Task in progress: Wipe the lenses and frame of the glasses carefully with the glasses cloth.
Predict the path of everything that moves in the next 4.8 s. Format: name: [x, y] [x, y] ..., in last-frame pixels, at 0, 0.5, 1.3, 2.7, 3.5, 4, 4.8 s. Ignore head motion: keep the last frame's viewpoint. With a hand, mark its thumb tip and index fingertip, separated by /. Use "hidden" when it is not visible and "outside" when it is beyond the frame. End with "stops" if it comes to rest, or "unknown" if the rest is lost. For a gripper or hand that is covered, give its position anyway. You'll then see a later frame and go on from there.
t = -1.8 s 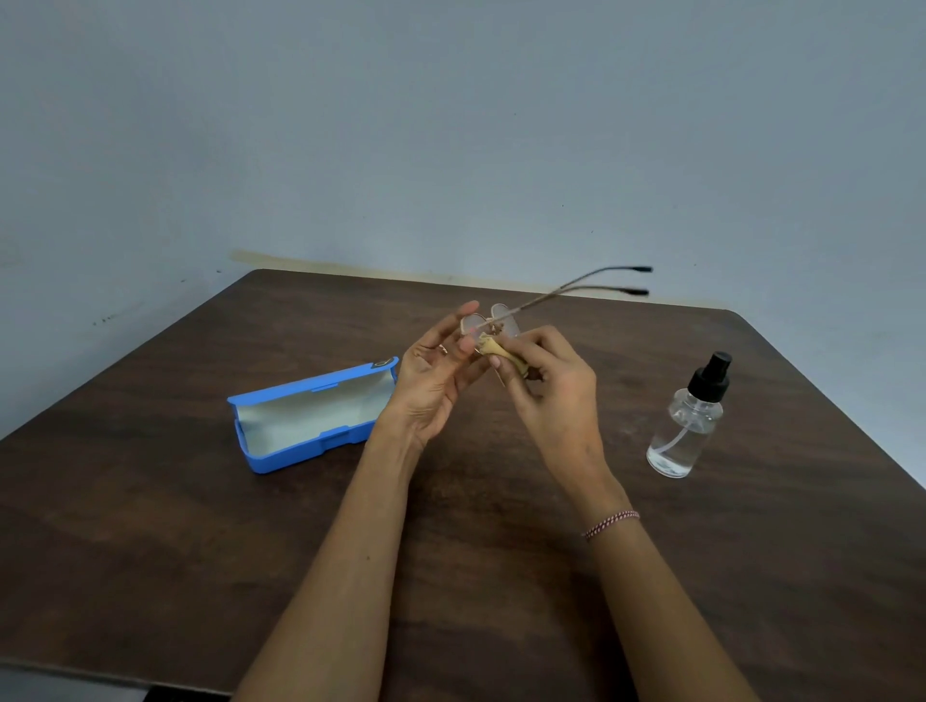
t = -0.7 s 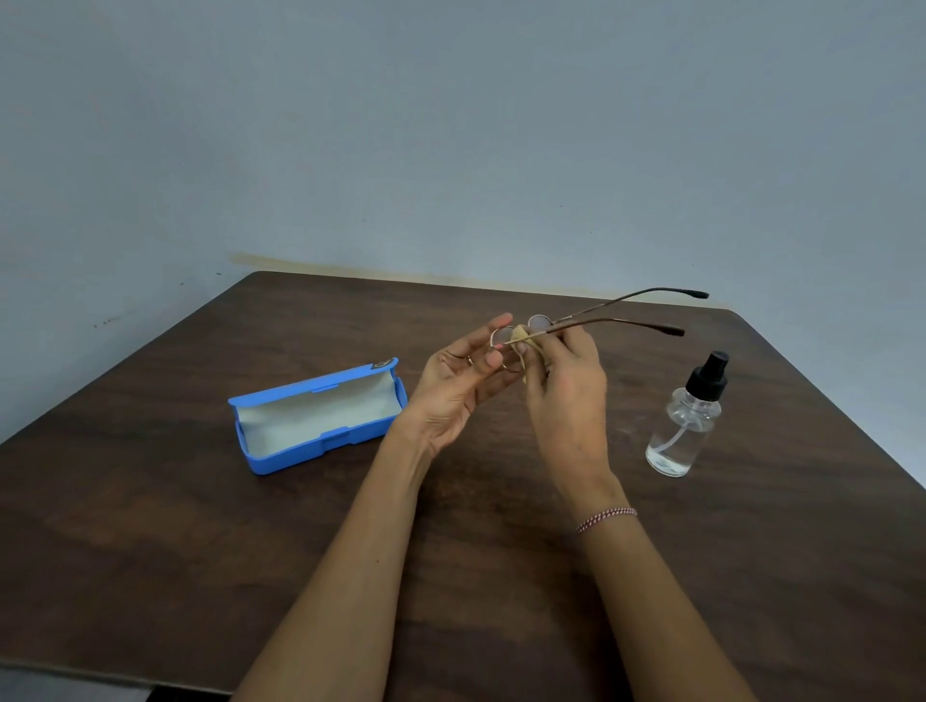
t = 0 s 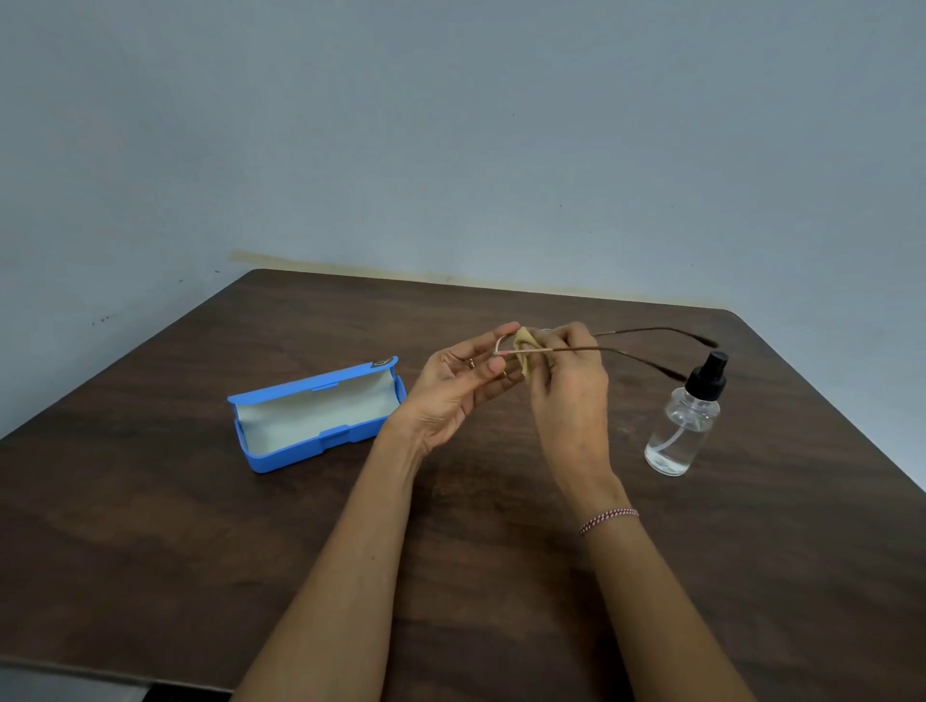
thin metal-framed glasses: [521, 349] [517, 338] [518, 325] [503, 357] [500, 358] [500, 362] [493, 354]
yellow glasses cloth: [525, 346] [557, 346] [545, 339] [521, 353] [521, 357] [518, 359] [513, 352]
left hand: [509, 361]/[521, 328] [491, 344]/[503, 315] [470, 323]/[494, 304] [535, 375]/[537, 347] [541, 379]/[538, 347] [525, 374]/[539, 345] [523, 367]/[530, 331]
right hand: [530, 345]/[522, 331] [562, 345]/[555, 321] [553, 350]/[552, 329] [549, 362]/[516, 337] [542, 358]/[516, 338] [536, 366]/[518, 345] [529, 366]/[516, 333]

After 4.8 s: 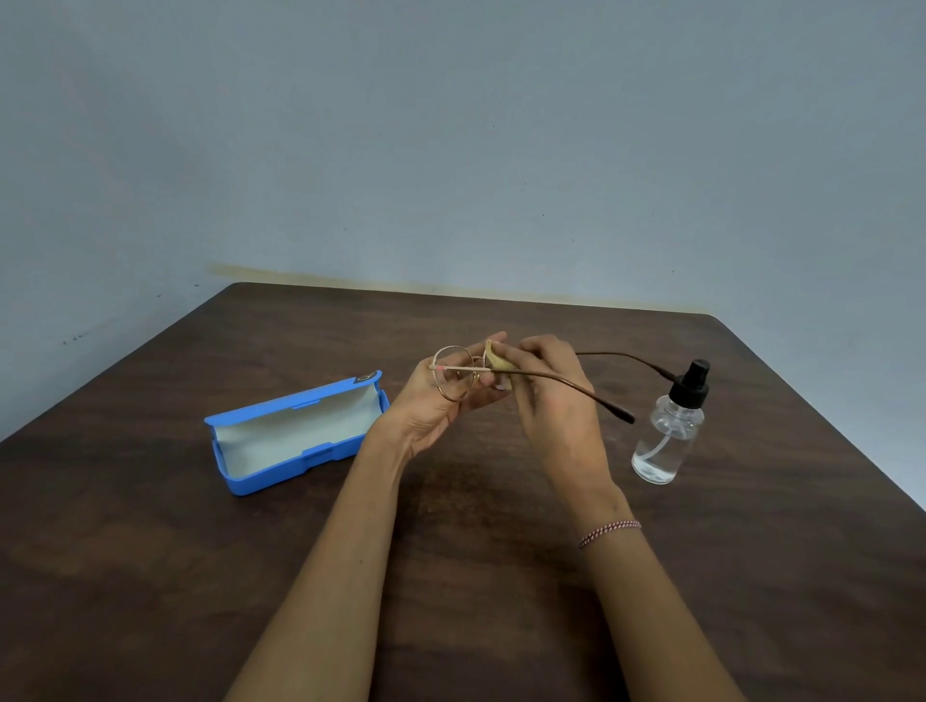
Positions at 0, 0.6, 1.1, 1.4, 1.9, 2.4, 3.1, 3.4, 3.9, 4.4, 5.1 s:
thin metal-framed glasses: [477, 365] [493, 369] [487, 366] [470, 350] [469, 350] [486, 351] [480, 351] [490, 352] [468, 345] [463, 344] [479, 348]
yellow glasses cloth: [498, 362] [518, 362] [511, 359] [494, 362] [502, 362] [516, 358] [510, 368] [514, 362] [500, 369] [498, 368] [519, 363]
left hand: [507, 377]/[514, 340] [520, 383]/[525, 344] [515, 374]/[520, 343] [494, 360]/[493, 336] [507, 359]/[503, 333] [501, 365]/[502, 346] [497, 362]/[500, 346] [504, 375]/[514, 349] [498, 361]/[495, 335] [488, 355]/[489, 331] [500, 366]/[503, 339]
right hand: [514, 376]/[500, 343] [528, 369]/[517, 345] [521, 366]/[507, 337] [508, 371]/[492, 342] [514, 363]/[499, 339] [522, 361]/[513, 354] [510, 369]/[504, 362] [519, 361]/[507, 346] [499, 372]/[492, 355] [498, 368]/[493, 354] [522, 363]/[517, 356]

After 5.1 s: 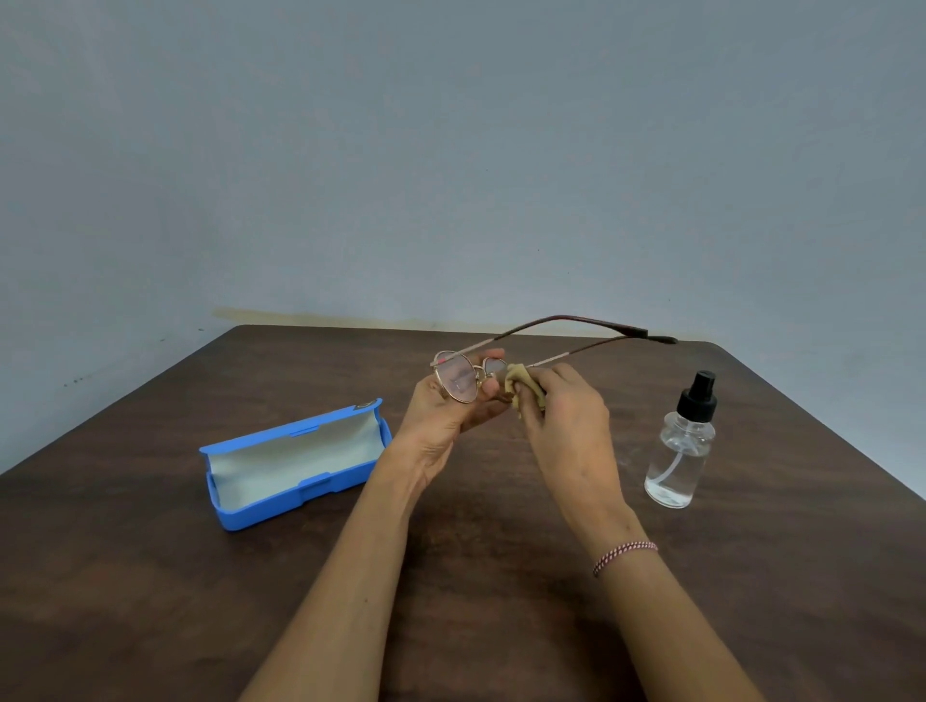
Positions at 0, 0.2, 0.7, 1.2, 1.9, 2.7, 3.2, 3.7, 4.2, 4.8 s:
thin metal-framed glasses: [480, 368] [462, 358] [472, 357] [505, 373] [516, 380] [529, 389] [519, 384] [526, 386] [524, 380] [516, 385]
yellow glasses cloth: [521, 382] [511, 384] [517, 374] [547, 370] [559, 373] [543, 325] [523, 346] [527, 350] [531, 350] [517, 359]
left hand: [502, 384]/[504, 358] [485, 365]/[484, 342] [496, 356]/[515, 371] [464, 340]/[497, 350] [476, 350]/[499, 320] [486, 366]/[513, 339] [505, 369]/[532, 348] [508, 377]/[533, 351] [503, 373]/[523, 341] [511, 373]/[529, 353]
right hand: [524, 382]/[518, 376] [512, 384]/[509, 383] [523, 389]/[519, 358] [554, 372]/[543, 375] [555, 374]/[544, 393] [540, 329]/[532, 306] [528, 360]/[516, 328] [537, 364]/[519, 331] [537, 362]/[521, 333] [521, 372]/[507, 340]

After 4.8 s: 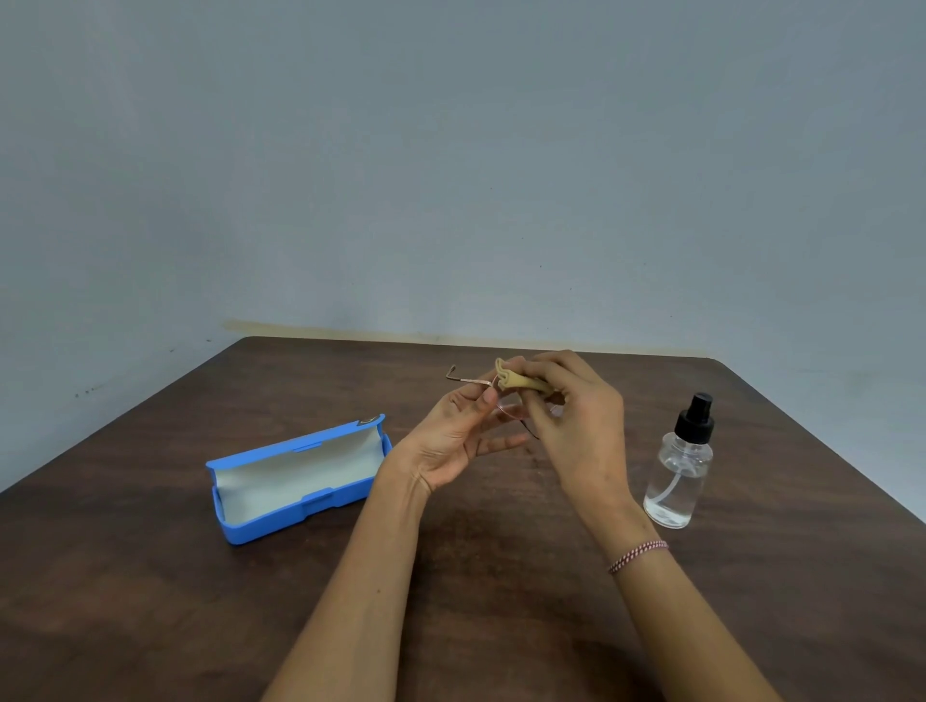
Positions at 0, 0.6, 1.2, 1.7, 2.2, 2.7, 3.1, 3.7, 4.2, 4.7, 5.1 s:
thin metal-framed glasses: [515, 405] [511, 404] [499, 392] [494, 395] [501, 401] [516, 404] [499, 392] [502, 394] [510, 395] stops
yellow glasses cloth: [517, 379] [511, 382] [499, 386] [487, 380] [491, 375] [518, 371] [503, 385] [505, 378] [515, 379] [545, 378] [508, 377]
left hand: [510, 394]/[528, 373] [506, 396]/[526, 370] [488, 384]/[503, 353] [489, 391]/[512, 364] [496, 393]/[516, 368] [503, 402]/[519, 366] [487, 389]/[502, 354] [498, 396]/[510, 358] [497, 393]/[509, 357] [494, 393]/[504, 359] [507, 399]/[513, 361]
right hand: [520, 392]/[507, 361] [515, 393]/[499, 363] [493, 397]/[495, 370] [499, 398]/[489, 365] [511, 395]/[496, 367] [528, 385]/[519, 355] [507, 393]/[505, 375] [511, 390]/[505, 363] [520, 373]/[518, 356] [540, 366]/[541, 365] [503, 389]/[508, 369]

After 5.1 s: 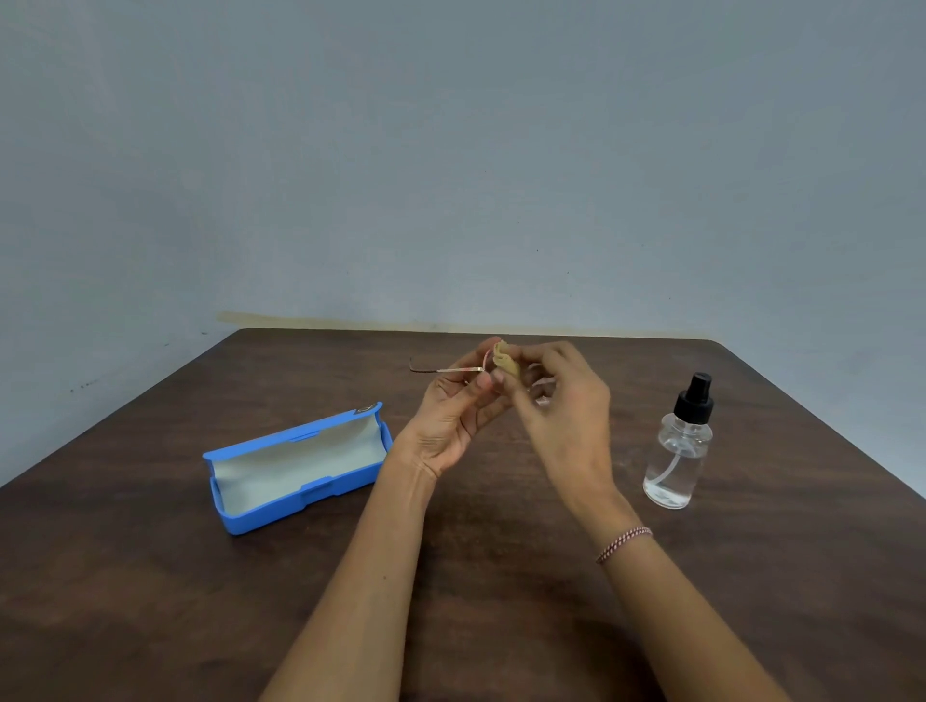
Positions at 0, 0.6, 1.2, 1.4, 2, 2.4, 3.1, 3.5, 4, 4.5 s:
thin metal-framed glasses: [509, 381] [496, 374] [507, 383] [494, 380] [508, 383] [495, 372] [506, 379] [497, 374] [499, 373] [492, 370]
yellow glasses cloth: [505, 360] [483, 360] [501, 351] [485, 361] [505, 352] [484, 370] [506, 357] [494, 371] [492, 373] [477, 369]
left hand: [503, 383]/[509, 344] [488, 373]/[498, 337] [500, 386]/[511, 349] [495, 385]/[507, 347] [498, 383]/[509, 344] [479, 367]/[490, 335] [485, 375]/[496, 339] [475, 368]/[487, 333] stops
right hand: [499, 373]/[505, 352] [488, 379]/[479, 353] [516, 373]/[502, 336] [498, 380]/[483, 345] [519, 370]/[508, 339] [491, 384]/[485, 361] [512, 371]/[504, 347] [506, 383]/[493, 359] [504, 386]/[492, 363] [499, 387]/[474, 360]

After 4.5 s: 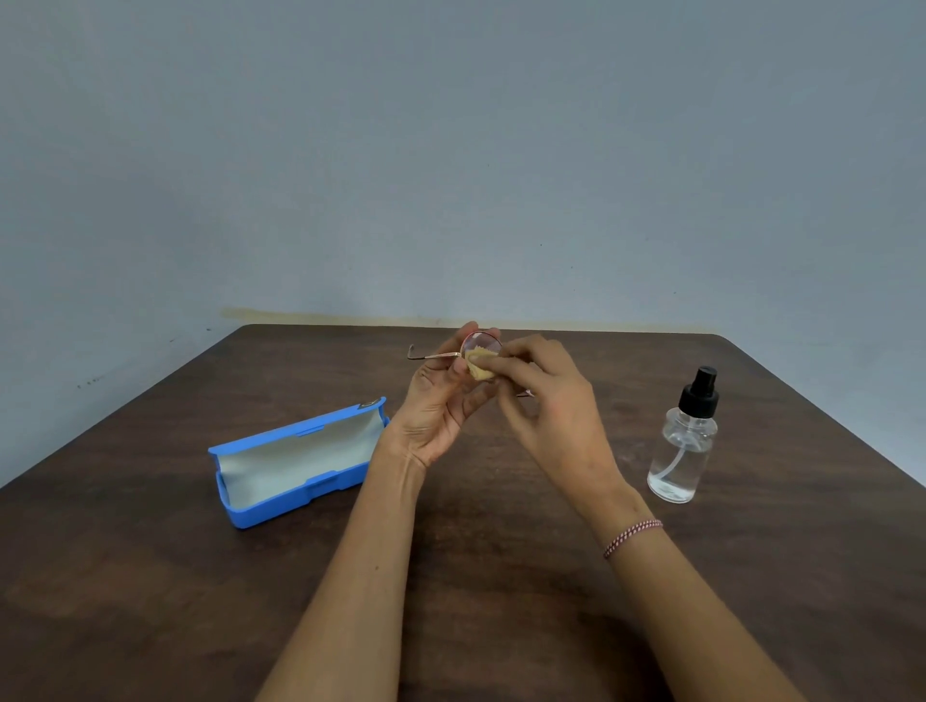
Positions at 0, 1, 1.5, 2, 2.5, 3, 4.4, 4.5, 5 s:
yellow glasses cloth: [480, 363] [515, 368] [512, 371] [505, 351] [535, 352] [542, 366] [540, 361] [538, 360] [536, 353]
left hand: [479, 360]/[489, 326] [461, 351]/[476, 318] [460, 349]/[475, 317] [494, 360]/[506, 332] [472, 352]/[485, 322] [453, 352]/[467, 317] [508, 361]/[522, 336] [508, 360]/[524, 337] [504, 362]/[533, 349]
right hand: [503, 381]/[478, 354] [528, 378]/[511, 363] [527, 379]/[508, 366] [517, 365]/[509, 342] [550, 363]/[539, 350] [549, 366]/[538, 349] [537, 355]/[544, 344] [533, 355]/[544, 345] [527, 360]/[536, 346]

